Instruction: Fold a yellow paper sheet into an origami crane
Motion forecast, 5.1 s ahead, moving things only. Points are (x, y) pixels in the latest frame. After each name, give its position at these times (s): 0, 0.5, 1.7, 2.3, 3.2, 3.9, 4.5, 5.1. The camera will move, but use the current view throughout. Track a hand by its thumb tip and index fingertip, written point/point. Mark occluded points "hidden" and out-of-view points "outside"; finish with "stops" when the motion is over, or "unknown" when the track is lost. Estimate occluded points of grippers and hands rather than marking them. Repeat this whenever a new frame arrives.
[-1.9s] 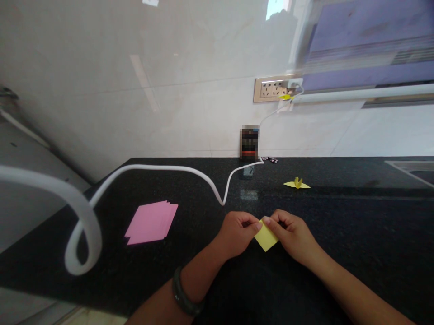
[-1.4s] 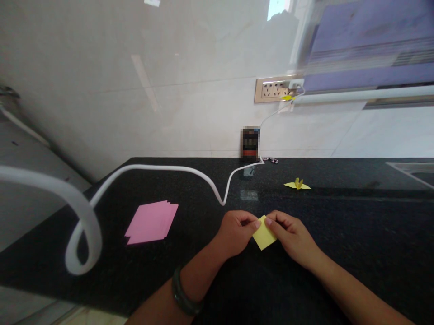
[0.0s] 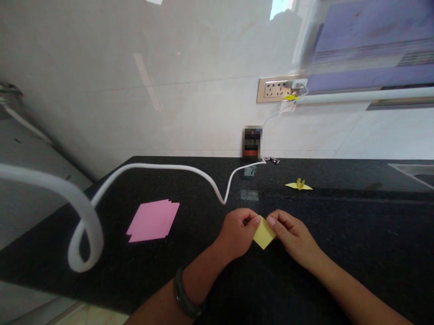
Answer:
folded yellow paper sheet: (264, 234) (251, 219) (270, 241) (254, 213) (268, 223) (268, 228) (271, 230) (273, 231)
left hand: (258, 217)/(259, 224) (246, 206)/(247, 213) (266, 228)/(263, 240) (249, 207)/(252, 213) (259, 211)/(265, 214) (262, 217)/(266, 213) (262, 216)/(269, 214) (263, 221)/(270, 214)

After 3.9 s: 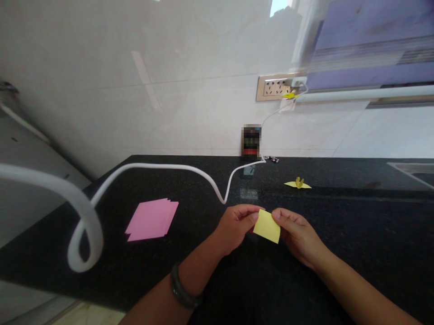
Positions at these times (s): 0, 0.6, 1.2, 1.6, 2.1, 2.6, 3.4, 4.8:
left hand: (261, 216)/(266, 212) (261, 215)/(268, 213) (262, 220)/(269, 213) (263, 224)/(270, 213) (265, 225)/(267, 212) (261, 217)/(268, 214) (263, 222)/(270, 214) (265, 222)/(270, 215)

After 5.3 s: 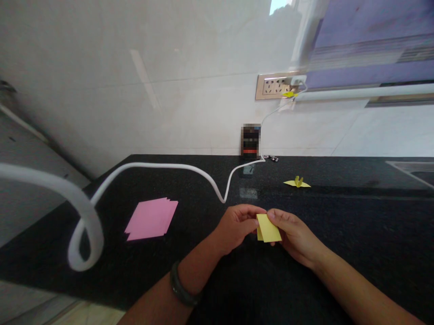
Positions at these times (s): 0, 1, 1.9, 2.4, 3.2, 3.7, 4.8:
folded yellow paper sheet: (269, 228) (259, 222) (251, 225) (248, 223) (248, 224) (248, 223) (248, 228)
left hand: (264, 223)/(267, 214) (258, 219)/(257, 222) (254, 211)/(258, 216) (251, 209)/(254, 214) (253, 210)/(254, 217) (248, 201)/(255, 216) (255, 215)/(252, 221)
right hand: (269, 214)/(269, 224) (266, 219)/(265, 218) (273, 228)/(258, 217) (270, 234)/(254, 221) (269, 235)/(255, 224) (269, 235)/(254, 223) (265, 231)/(256, 230)

